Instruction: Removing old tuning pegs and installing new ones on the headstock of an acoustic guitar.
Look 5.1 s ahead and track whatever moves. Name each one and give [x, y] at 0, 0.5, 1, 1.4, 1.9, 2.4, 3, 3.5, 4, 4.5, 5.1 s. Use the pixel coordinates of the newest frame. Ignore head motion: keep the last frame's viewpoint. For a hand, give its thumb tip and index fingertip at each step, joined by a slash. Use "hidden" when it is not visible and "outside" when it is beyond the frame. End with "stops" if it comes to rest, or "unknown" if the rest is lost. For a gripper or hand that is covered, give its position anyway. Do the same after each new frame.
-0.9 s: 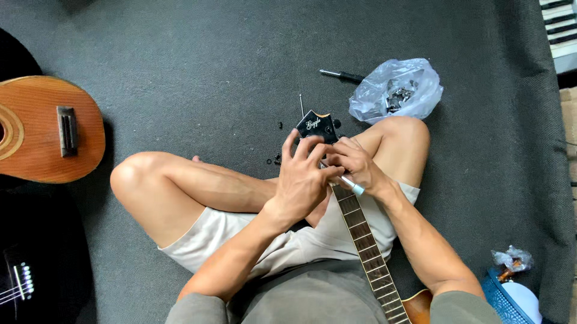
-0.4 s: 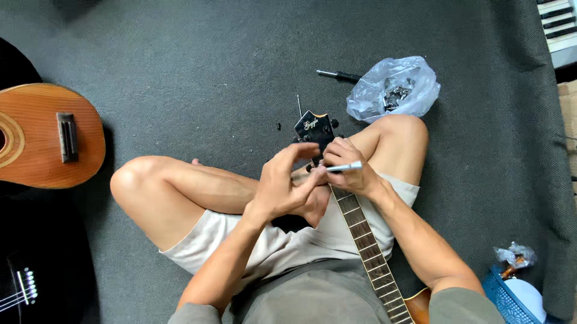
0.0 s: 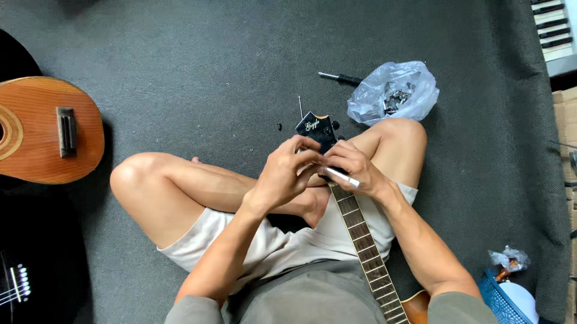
silver T-shaped socket wrench: [337, 175] [337, 161] [324, 170] [325, 170] [326, 171] [325, 163] [325, 163] [322, 171] [325, 170] [323, 169] [325, 164]
left hand: [320, 166]/[322, 162] [325, 171]/[327, 163] [310, 165]/[305, 156] [317, 168]/[313, 158] stops

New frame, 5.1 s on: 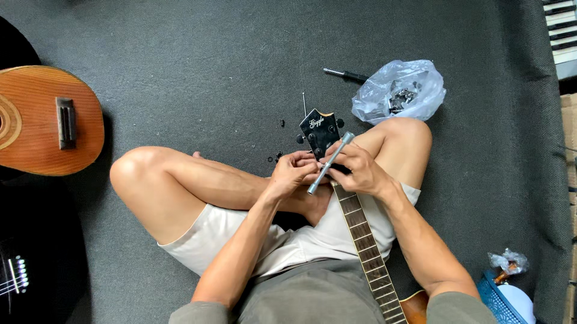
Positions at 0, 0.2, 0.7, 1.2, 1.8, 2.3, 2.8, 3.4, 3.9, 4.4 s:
left hand: [317, 168]/[313, 157] [320, 168]/[315, 158] [317, 166]/[315, 158] [310, 176]/[310, 163] [312, 174]/[317, 168] [307, 161]/[310, 152] [311, 147]/[299, 148] [319, 143]/[305, 138] [316, 144]/[310, 141] [322, 141]/[319, 134]
right hand: [325, 167]/[324, 163] [323, 168]/[326, 166] [321, 166]/[327, 167] [319, 166]/[328, 167] [352, 158]/[348, 156] [352, 169]/[349, 167] [365, 183]/[349, 177] [353, 193]/[347, 186] [352, 191]/[344, 187] [354, 189]/[343, 203]

